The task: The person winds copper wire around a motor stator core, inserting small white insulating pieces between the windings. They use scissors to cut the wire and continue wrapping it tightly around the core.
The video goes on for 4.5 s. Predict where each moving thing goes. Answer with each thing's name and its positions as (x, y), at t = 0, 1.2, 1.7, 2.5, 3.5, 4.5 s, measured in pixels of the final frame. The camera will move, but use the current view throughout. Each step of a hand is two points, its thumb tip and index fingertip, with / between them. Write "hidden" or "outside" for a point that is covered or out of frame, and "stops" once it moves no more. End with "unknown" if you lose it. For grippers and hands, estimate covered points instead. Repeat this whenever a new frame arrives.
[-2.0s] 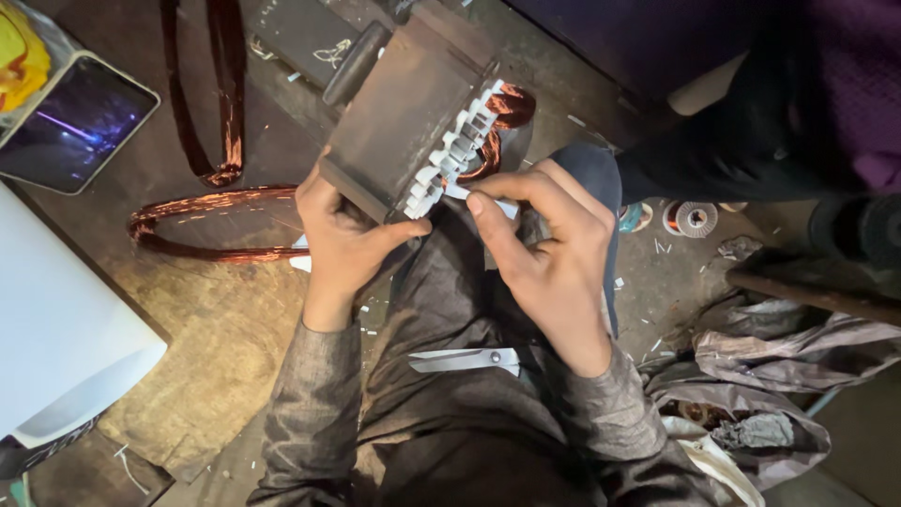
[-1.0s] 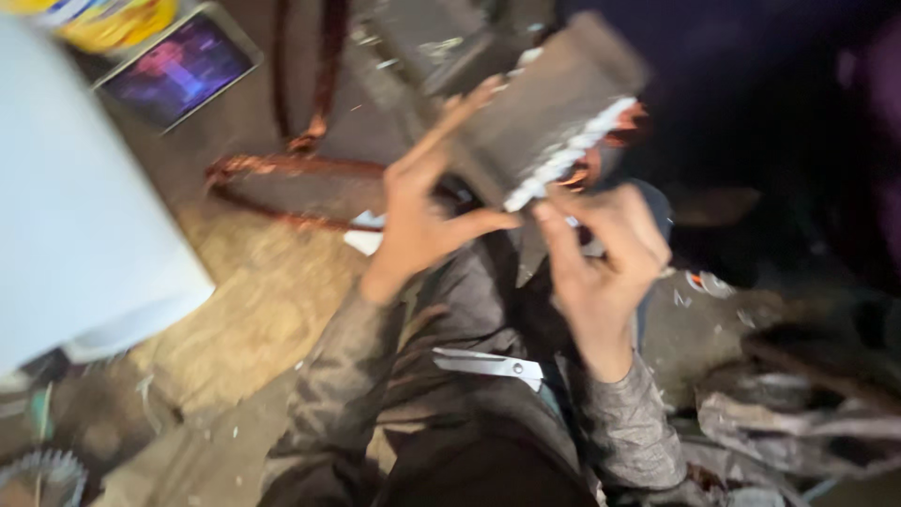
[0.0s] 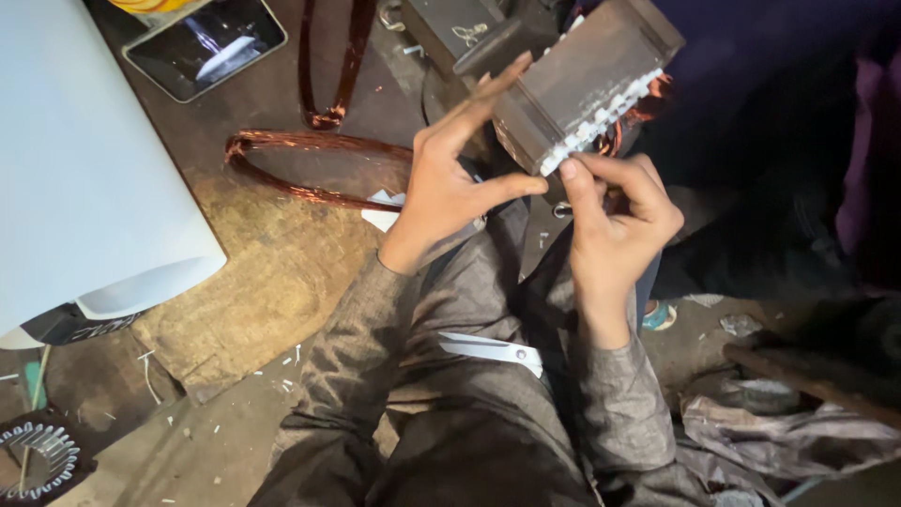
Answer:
motor stator core: (588, 85) (582, 83) (550, 113) (573, 97) (523, 106) (564, 94)
left hand: (547, 190)/(525, 78) (529, 68)/(531, 42) (477, 92)/(526, 61) (516, 81)/(506, 66) (508, 121)/(493, 74) (528, 86)/(525, 63)
right hand: (571, 168)/(584, 164) (569, 182)/(602, 152) (628, 150)/(603, 138) (574, 198)/(591, 156) (606, 210)/(637, 170) (593, 149)/(630, 101)

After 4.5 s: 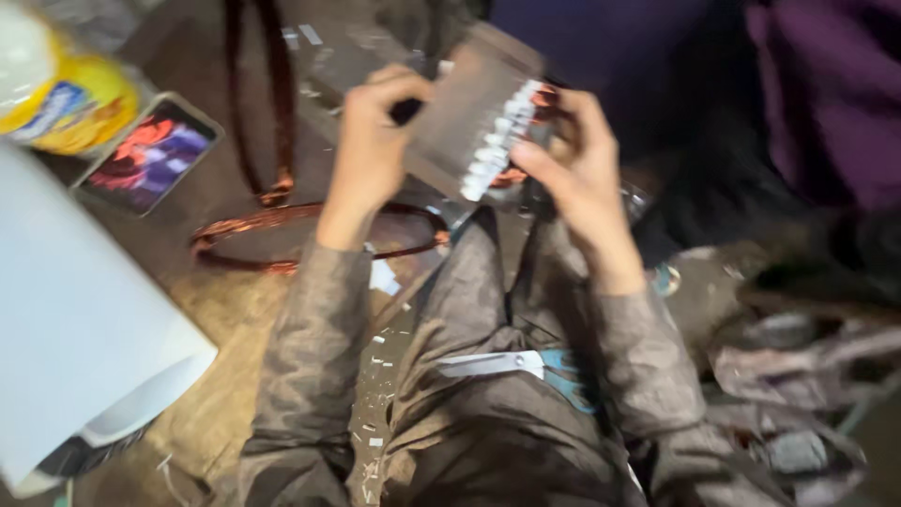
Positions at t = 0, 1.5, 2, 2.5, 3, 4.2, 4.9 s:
motor stator core: (476, 113) (487, 109) (465, 164) (463, 106) (464, 110) (473, 113) (463, 106)
metal vise handle: hidden (539, 200) (532, 213) (525, 224) (532, 227) (520, 203) (514, 217)
left hand: (441, 114)/(432, 95) (520, 75)/outside (489, 119)/(463, 37) (418, 148)/(403, 60) (453, 151)/(413, 71) (454, 112)/(415, 44) (449, 64)/(455, 26)
right hand: (516, 155)/(539, 101) (578, 137)/(613, 119) (523, 228)/(559, 182) (491, 259)/(469, 260) (507, 227)/(564, 178) (543, 194)/(487, 205) (538, 98)/(557, 73)

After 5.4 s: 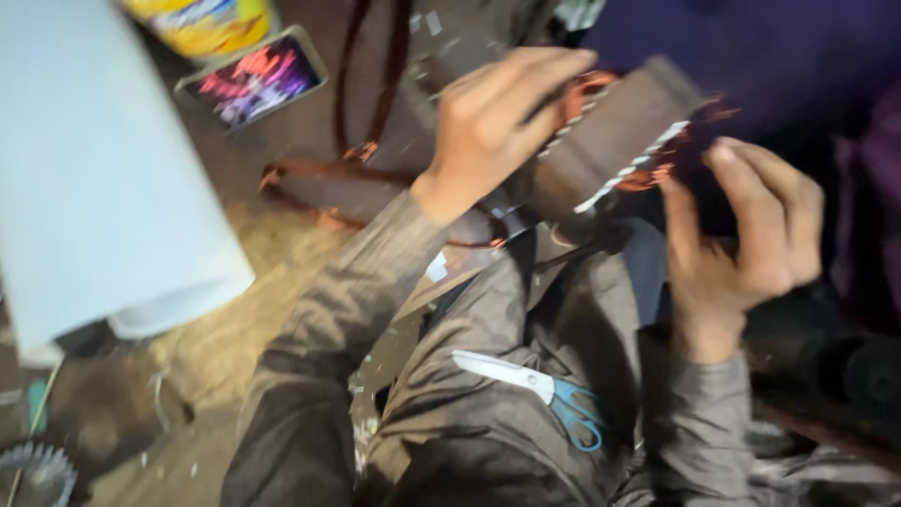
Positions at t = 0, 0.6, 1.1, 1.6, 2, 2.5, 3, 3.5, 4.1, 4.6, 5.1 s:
copper wire coil: (380, 204) (380, 204) (380, 204) (380, 204) (380, 204) (380, 204) (380, 204) (380, 204) (380, 204) (361, 202) (359, 204)
left hand: (559, 100)/(578, 51) (554, 110)/(597, 69) (567, 92)/(616, 48) (558, 107)/(606, 61) (536, 58)/(565, 18) (507, 93)/(576, 47) (543, 81)/(578, 52) (570, 90)/(610, 53) (349, 241)/(344, 231) (381, 295)/(375, 289) (308, 154)/(278, 164)
right hand: (679, 172)/(713, 152) (698, 186)/(686, 155) (670, 172)/(673, 139) (672, 183)/(666, 147) (726, 167)/(779, 123) (642, 174)/(655, 147) (695, 199)/(707, 194) (662, 146)/(686, 133) (504, 301)/(515, 278) (447, 253)/(445, 238) (439, 276)/(440, 255)

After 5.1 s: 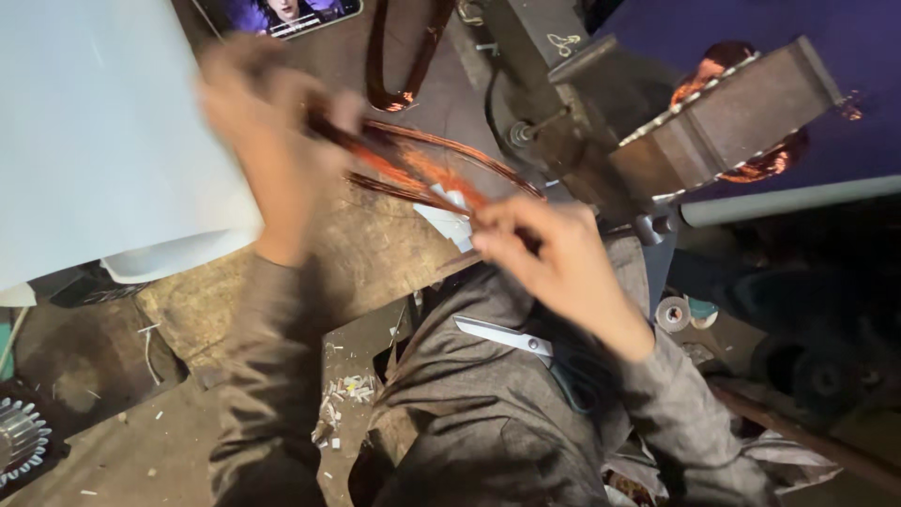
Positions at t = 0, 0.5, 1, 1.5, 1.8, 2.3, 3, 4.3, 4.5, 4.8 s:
copper wire coil: (401, 158) (508, 286) (671, 343) (628, 367) (621, 361) (627, 359) (648, 358) (565, 326) (574, 322) (714, 273)
left hand: (349, 92)/(316, 99) (389, 302)/(347, 247) (507, 329)/(523, 326) (500, 352)/(472, 369) (511, 333)/(476, 355) (526, 323)/(505, 360) (533, 297)/(507, 331) (543, 299)/(515, 327) (564, 288)/(527, 315) (555, 182)/(554, 192)
right hand: (480, 246)/(483, 225) (514, 337)/(490, 310) (847, 382)/(765, 406) (781, 356)/(753, 399) (762, 338)/(721, 372) (742, 370)/(735, 369) (790, 372)/(795, 378) (566, 349)/(591, 325) (586, 340)/(596, 323) (695, 300)/(708, 292)

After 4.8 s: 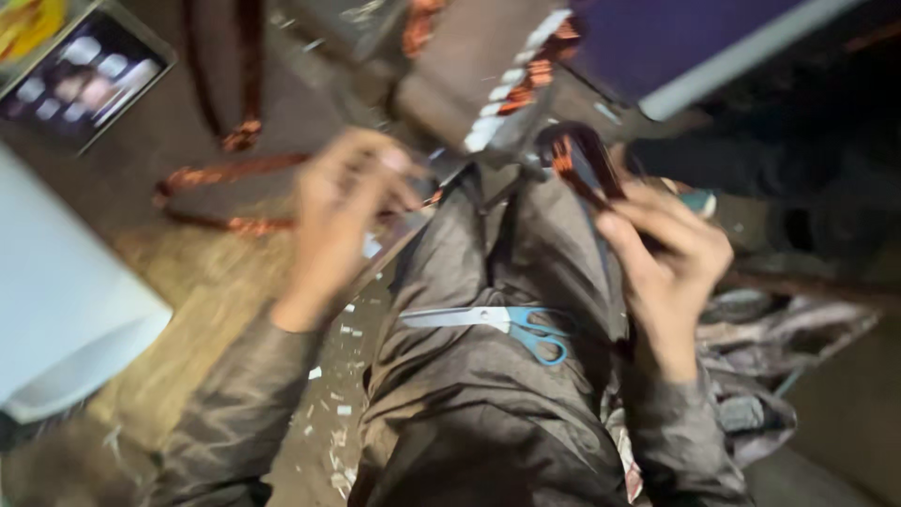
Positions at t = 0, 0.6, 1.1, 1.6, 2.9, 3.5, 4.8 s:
copper wire coil: (602, 183) (625, 165) (563, 183) (541, 180) (530, 144) (531, 136) (576, 168)
left hand: (395, 155)/(409, 163) (439, 64)/(442, 31) (459, 26)/(440, 5) (413, 55)/(443, 16) (411, 94)/(404, 59) (432, 83)/(425, 43) (351, 315)/(345, 306)
right hand: (598, 217)/(610, 204) (507, 134)/(536, 114) (554, 107)/(569, 106) (548, 114)/(569, 106) (517, 148)/(528, 138) (515, 135)/(523, 125) (549, 368)/(549, 336)

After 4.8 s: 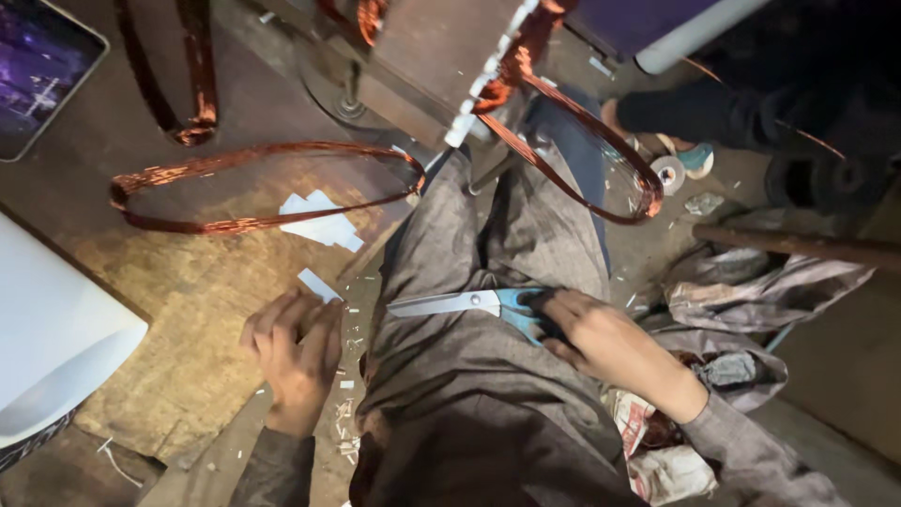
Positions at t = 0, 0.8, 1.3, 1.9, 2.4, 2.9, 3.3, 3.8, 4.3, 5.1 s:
blue-handled scissors: (476, 300) (481, 308) (495, 305) (502, 298) (491, 315) stops
white insulating strip: (320, 287) (457, 287) (391, 276) (413, 273) (466, 275) (480, 310) (510, 225) (494, 121) hidden hidden
left hand: (340, 306)/(333, 299) (442, 287)/(433, 290) (401, 271)/(404, 264) (418, 267)/(425, 261) (464, 285)/(470, 279) (507, 314)/(498, 288) (471, 241)/(466, 230) (448, 158)/(402, 84) (457, 148)/(400, 60) (358, 292)/(340, 259)
right hand: (547, 345)/(546, 314) (541, 338)/(524, 313) (528, 359)/(535, 337) (514, 354)/(539, 331) (538, 330)/(538, 297) (513, 297)/(515, 285) (539, 225)/(552, 218) (487, 133)/(511, 113) (463, 165)/(494, 108) (530, 318)/(540, 303)

